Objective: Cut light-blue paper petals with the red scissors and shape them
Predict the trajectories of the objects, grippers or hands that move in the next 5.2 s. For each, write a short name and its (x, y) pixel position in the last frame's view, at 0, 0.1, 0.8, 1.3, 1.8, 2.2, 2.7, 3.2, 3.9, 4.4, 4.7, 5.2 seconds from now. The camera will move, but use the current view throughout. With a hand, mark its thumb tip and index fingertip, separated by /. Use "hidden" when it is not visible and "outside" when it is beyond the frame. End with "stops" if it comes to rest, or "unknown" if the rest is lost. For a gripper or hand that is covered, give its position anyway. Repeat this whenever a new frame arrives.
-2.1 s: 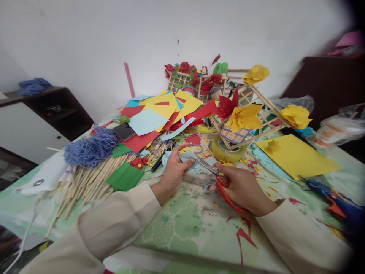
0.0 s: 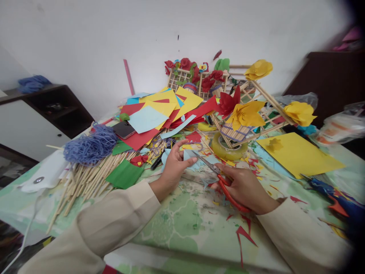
small light-blue paper piece: (189, 155) (189, 155) (189, 155) (188, 154) (190, 156) (191, 156) (189, 155) (195, 160) (190, 157) stops
right hand: (213, 183)/(212, 170) (214, 182)/(213, 170) (215, 183)/(214, 169) (215, 183)/(213, 170) (215, 183)/(213, 168) (215, 183)/(214, 170) (214, 180)/(216, 165) (214, 180)/(215, 164) (216, 180)/(215, 163) (215, 181)/(215, 165) stops

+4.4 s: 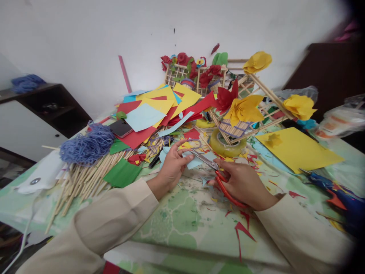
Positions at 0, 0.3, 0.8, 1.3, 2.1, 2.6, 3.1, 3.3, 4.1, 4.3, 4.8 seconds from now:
red-handled scissors: (217, 170) (216, 171) (217, 170) (218, 170) (219, 170) (218, 171) (223, 164) (222, 164) (229, 164) (225, 167) (221, 169)
small light-blue paper piece: (188, 155) (188, 154) (187, 153) (187, 153) (186, 151) (188, 154) (186, 151) (191, 154) (208, 165) (192, 157) (188, 153)
left hand: (196, 155)/(187, 139) (195, 155)/(186, 140) (194, 154)/(186, 140) (196, 154)/(185, 137) (194, 153)/(184, 134) (195, 157)/(187, 134) (193, 150)/(190, 139) (198, 155)/(192, 145) (212, 174)/(209, 171) (200, 161)/(194, 157) (196, 157)/(193, 153)
right hand: (213, 178)/(213, 161) (211, 179)/(213, 163) (212, 180)/(213, 164) (215, 178)/(215, 165) (214, 179)/(216, 165) (214, 181)/(214, 164) (217, 169)/(218, 157) (211, 174)/(212, 163) (215, 172)/(217, 158) (218, 173)/(219, 157) (216, 178)/(217, 160)

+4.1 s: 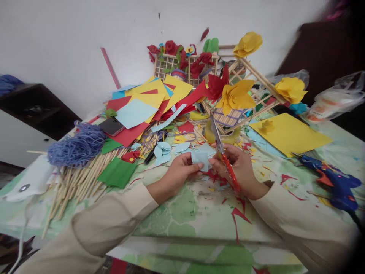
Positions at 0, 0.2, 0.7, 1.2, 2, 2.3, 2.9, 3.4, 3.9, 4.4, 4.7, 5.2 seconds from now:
red-handled scissors: (222, 153) (220, 157) (216, 159) stops
small light-blue paper piece: (202, 156) (187, 150) (182, 146) (182, 146) (183, 146) (182, 146) (181, 145) (178, 145) (184, 150) (183, 148) stops
left hand: (207, 165)/(204, 162) (194, 153)/(189, 150) (190, 150)/(187, 146) (191, 149)/(189, 145) (190, 149)/(188, 146) (190, 149)/(187, 145) (187, 145)/(183, 143) (185, 143)/(185, 143) (191, 148)/(192, 146) (190, 147)/(189, 148) stops
right hand: (209, 162)/(211, 149) (213, 163)/(214, 148) (212, 168)/(212, 151) (212, 168)/(211, 153) (209, 170)/(210, 155) stops

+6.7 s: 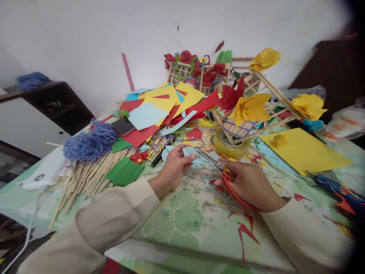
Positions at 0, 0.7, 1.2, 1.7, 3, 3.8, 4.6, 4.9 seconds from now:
small light-blue paper piece: (190, 152) (191, 154) (191, 154) (190, 153) (192, 154) (192, 155) (195, 157) (211, 173)
left hand: (198, 155)/(191, 146) (201, 159)/(194, 147) (200, 159)/(193, 146) (197, 153)/(191, 142) (199, 157)/(192, 139) (199, 156)/(192, 138) (203, 159)/(196, 147) (217, 177)/(212, 167)

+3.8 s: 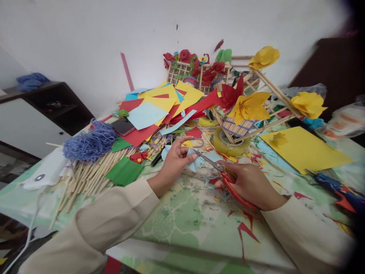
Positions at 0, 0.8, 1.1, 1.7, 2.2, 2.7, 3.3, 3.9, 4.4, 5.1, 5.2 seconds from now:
red-handled scissors: (222, 172) (225, 166) (226, 166) (235, 160) (224, 168) (221, 170) stops
small light-blue paper piece: (192, 155) (194, 157) (211, 172) (209, 162) (191, 152) (187, 151) stops
left hand: (199, 155)/(191, 138) (202, 158)/(196, 146) (216, 176)/(212, 166) (211, 172)/(206, 164) (200, 157)/(192, 148) (197, 154)/(191, 150) (199, 157)/(192, 148) (199, 157)/(192, 149) (199, 157)/(192, 148) (195, 152)/(188, 144) (196, 153)/(189, 143)
right hand: (216, 181)/(216, 164) (217, 172)/(218, 160) (214, 172)/(214, 161) (222, 168)/(225, 155) (219, 174)/(221, 161) (219, 178)/(218, 164) (215, 180)/(217, 165) (215, 180)/(217, 168) stops

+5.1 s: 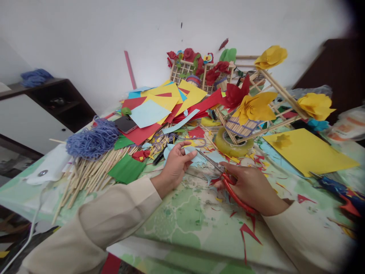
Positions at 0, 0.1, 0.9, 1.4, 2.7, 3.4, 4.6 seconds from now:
small light-blue paper piece: (190, 151) (191, 151) (194, 154) (193, 150) (194, 155) (197, 158) (198, 158)
left hand: (198, 152)/(191, 143) (199, 153)/(191, 143) (203, 157)/(195, 142) (200, 152)/(192, 139) (199, 151)/(194, 140) (205, 158)/(197, 140) (204, 156)/(196, 139)

